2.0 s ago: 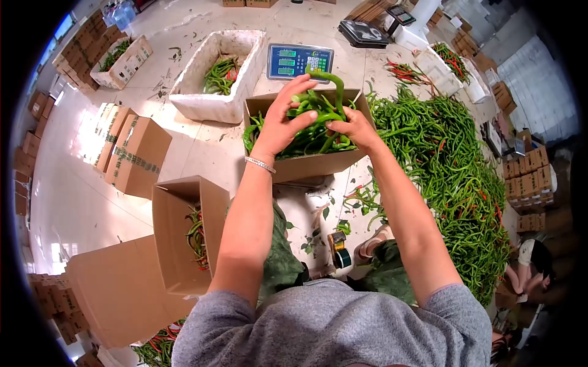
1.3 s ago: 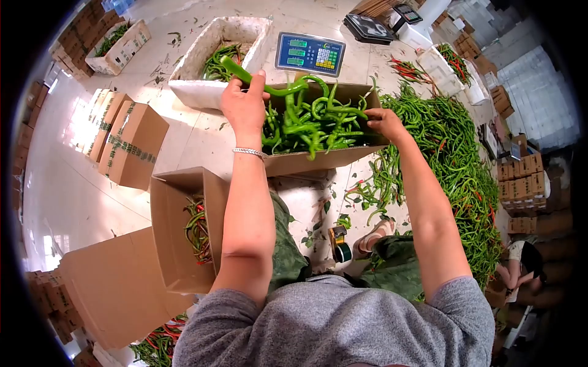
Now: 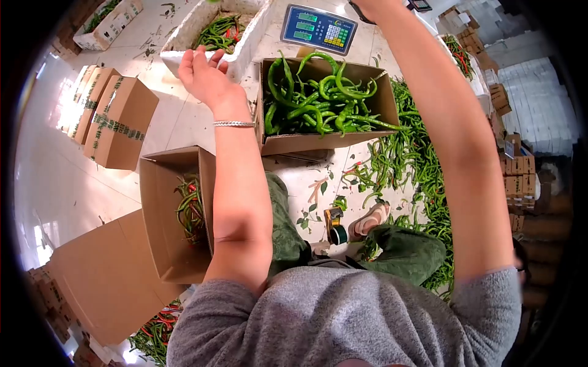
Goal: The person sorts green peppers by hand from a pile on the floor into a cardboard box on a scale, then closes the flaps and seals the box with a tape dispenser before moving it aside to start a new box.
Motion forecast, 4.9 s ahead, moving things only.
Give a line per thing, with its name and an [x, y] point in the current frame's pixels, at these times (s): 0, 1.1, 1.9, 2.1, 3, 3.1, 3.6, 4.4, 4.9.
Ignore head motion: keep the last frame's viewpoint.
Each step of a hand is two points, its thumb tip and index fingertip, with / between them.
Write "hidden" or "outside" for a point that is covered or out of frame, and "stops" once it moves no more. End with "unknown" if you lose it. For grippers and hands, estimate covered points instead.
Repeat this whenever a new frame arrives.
curved green pepper: [318, 56] [318, 56] [318, 56] [313, 61] [357, 56] [312, 77] hidden hidden hidden

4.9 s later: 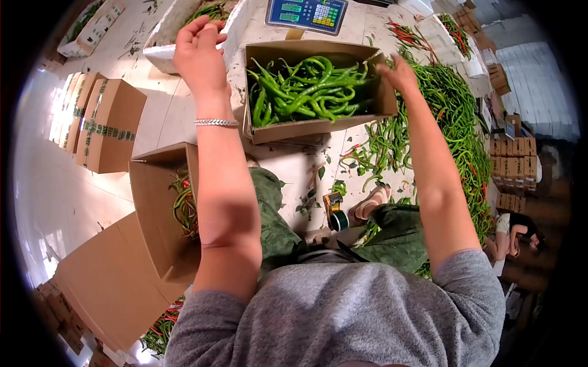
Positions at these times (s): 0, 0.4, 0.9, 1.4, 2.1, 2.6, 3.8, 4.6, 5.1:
cardboard box of green peppers: [318, 91] [316, 98] [315, 117] [318, 101] [305, 90] [308, 84] [304, 89] stops
left hand: [209, 25]/[208, 20] [256, 60]/[241, 49] [246, 97]/[236, 99] [244, 83]/[232, 87] [233, 68]/[223, 68] [232, 64]/[222, 67] [260, 81]/[267, 73] [305, 95]/[310, 70] [313, 108]/[323, 88]
right hand: [376, 68]/[387, 61] [385, 125]/[384, 124] [380, 132]/[383, 133] [387, 120]/[388, 120] [377, 108]/[378, 110] [385, 105]/[387, 110] [374, 108]/[375, 110] stops

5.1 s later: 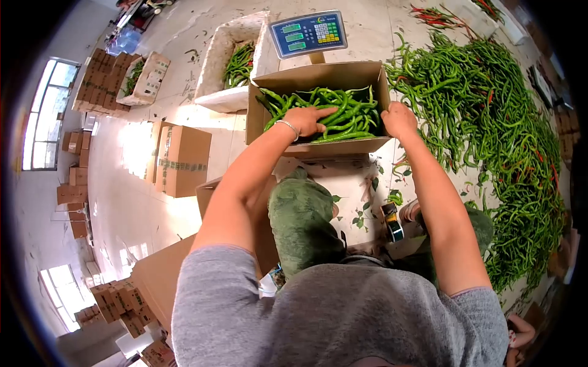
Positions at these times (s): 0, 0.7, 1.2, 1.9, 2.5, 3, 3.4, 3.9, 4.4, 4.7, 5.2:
left hand: [326, 128]/[333, 107] [280, 99]/[281, 88] [271, 94]/[269, 97] [284, 106]/[281, 102] [343, 131]/[352, 120] [299, 100]/[301, 93] [300, 135]/[317, 122] [277, 100]/[276, 99] [260, 105]/[250, 96] [261, 118]/[252, 109] [261, 124]/[262, 121]

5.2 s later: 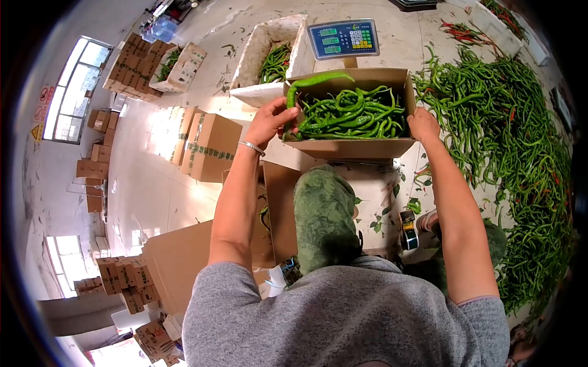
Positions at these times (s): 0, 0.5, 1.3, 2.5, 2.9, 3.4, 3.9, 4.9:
hooked green pepper: [312, 81] [333, 80] hidden hidden hidden hidden hidden hidden
left hand: [297, 111]/[298, 109] [318, 99]/[312, 101] [349, 118]/[350, 113] [314, 114]/[318, 109] [339, 117]/[343, 101] [288, 115]/[280, 104] [309, 117]/[311, 109] [288, 134]/[290, 133]
right hand: [411, 116]/[416, 117] [410, 116]/[416, 117] [410, 116]/[416, 117] [411, 116]/[416, 118] [410, 116]/[416, 117] [410, 120]/[415, 121] [407, 137]/[417, 138] [381, 128]/[376, 120]

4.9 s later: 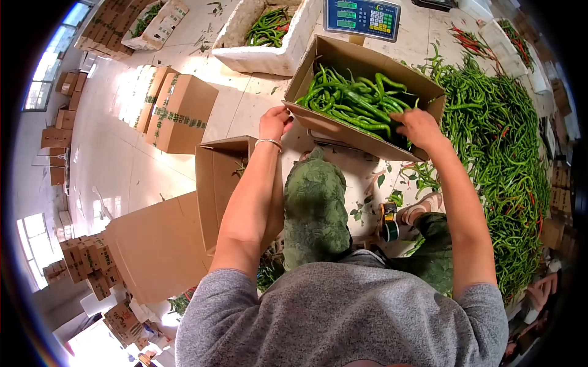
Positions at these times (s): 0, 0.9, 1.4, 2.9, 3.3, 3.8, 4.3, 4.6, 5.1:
left hand: [285, 109]/[286, 107] [272, 103]/[271, 99] [293, 89]/[282, 76] [298, 87]/[293, 75] [298, 88]/[292, 74] [332, 101]/[324, 99] [341, 87]/[329, 91] [336, 69]/[327, 57] [375, 121]/[378, 100]
right hand: [398, 123]/[393, 113] [322, 87]/[316, 79] [344, 100]/[327, 92] [353, 115]/[345, 95] [364, 104]/[360, 89] [410, 134]/[417, 139] [395, 146]/[400, 133] [394, 135]/[392, 110] unknown

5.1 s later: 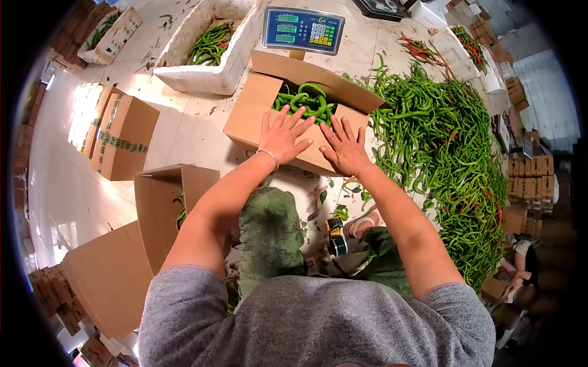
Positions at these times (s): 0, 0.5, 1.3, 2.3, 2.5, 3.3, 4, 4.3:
cardboard box of green peppers: [300, 115] [298, 112] [297, 116] [296, 125] [294, 124] [301, 139] [299, 143] [297, 128]
tape dispenser: [336, 237] [336, 237] [336, 237] [336, 237] [336, 237] [336, 237] [334, 232] [377, 196]
left hand: [309, 141]/[312, 118] [308, 139]/[306, 121] [311, 136]/[303, 109] [306, 130]/[297, 106] [303, 129]/[300, 109] [304, 121]/[306, 106] stops

